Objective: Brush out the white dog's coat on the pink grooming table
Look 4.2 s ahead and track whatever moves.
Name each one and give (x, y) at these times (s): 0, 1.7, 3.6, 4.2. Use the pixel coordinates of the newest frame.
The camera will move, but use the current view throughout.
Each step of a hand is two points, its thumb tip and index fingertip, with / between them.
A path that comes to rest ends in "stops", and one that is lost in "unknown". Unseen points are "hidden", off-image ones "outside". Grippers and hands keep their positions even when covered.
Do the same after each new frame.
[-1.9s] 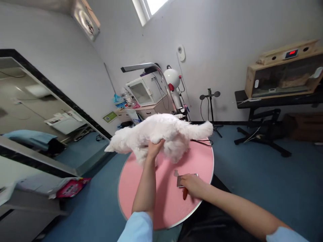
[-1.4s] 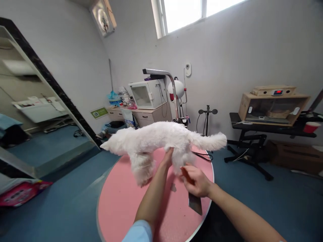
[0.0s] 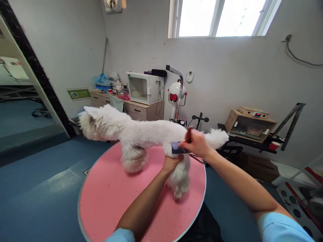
slicker brush with orange handle: (183, 145) (192, 139) (190, 153) (199, 143)
left hand: (183, 154)/(180, 148) (168, 149)/(167, 151) (168, 151)/(166, 150) (171, 148)/(172, 150)
right hand: (184, 129)/(194, 131) (191, 148)/(193, 148) (188, 157)/(189, 157) (189, 147)/(190, 147)

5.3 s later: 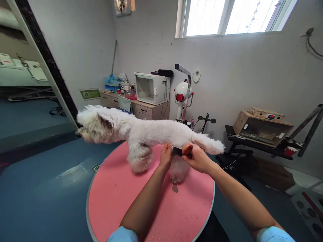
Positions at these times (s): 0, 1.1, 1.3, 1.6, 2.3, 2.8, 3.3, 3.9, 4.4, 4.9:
slicker brush with orange handle: (182, 151) (184, 198) (184, 198) (184, 198) (184, 198) (184, 198) (184, 198) (179, 199) (173, 168) (174, 178)
left hand: (173, 145)/(173, 149) (176, 150)/(177, 155) (170, 151)/(169, 151) (172, 155)/(173, 158) (177, 152)/(174, 156) (179, 156)/(175, 159) (175, 154)/(171, 158) (177, 149)/(176, 145) unknown
right hand: (187, 151)/(186, 151) (183, 163)/(182, 168) (177, 153)/(178, 160) (177, 157)/(177, 162) (180, 153)/(180, 157) (178, 156)/(179, 161) (181, 158)/(180, 161) (179, 183)/(182, 183) (171, 177)/(171, 175) (171, 186)/(173, 186)

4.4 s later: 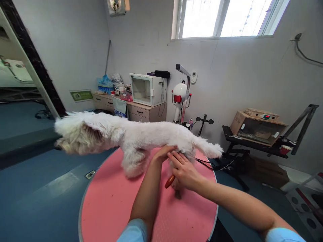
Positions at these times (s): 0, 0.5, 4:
slicker brush with orange handle: (176, 173) (177, 185) (179, 178)
right hand: (173, 184)/(173, 181) (173, 194)/(176, 193) (178, 178)/(177, 183)

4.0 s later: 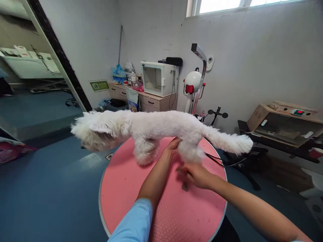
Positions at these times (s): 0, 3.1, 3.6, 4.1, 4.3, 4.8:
slicker brush with orange handle: (187, 172) (192, 148) (189, 143) (194, 176) (194, 182) (208, 181)
fluffy white dog: (154, 125) (158, 123) (157, 122) (157, 122) (159, 122) (161, 122)
left hand: (186, 140)/(187, 140) (194, 156)/(192, 150) unknown
right hand: (185, 171)/(184, 175) (194, 136)/(196, 139) (199, 139)/(200, 139) (196, 166)/(194, 164) (195, 170)/(193, 169) (209, 168)/(207, 169)

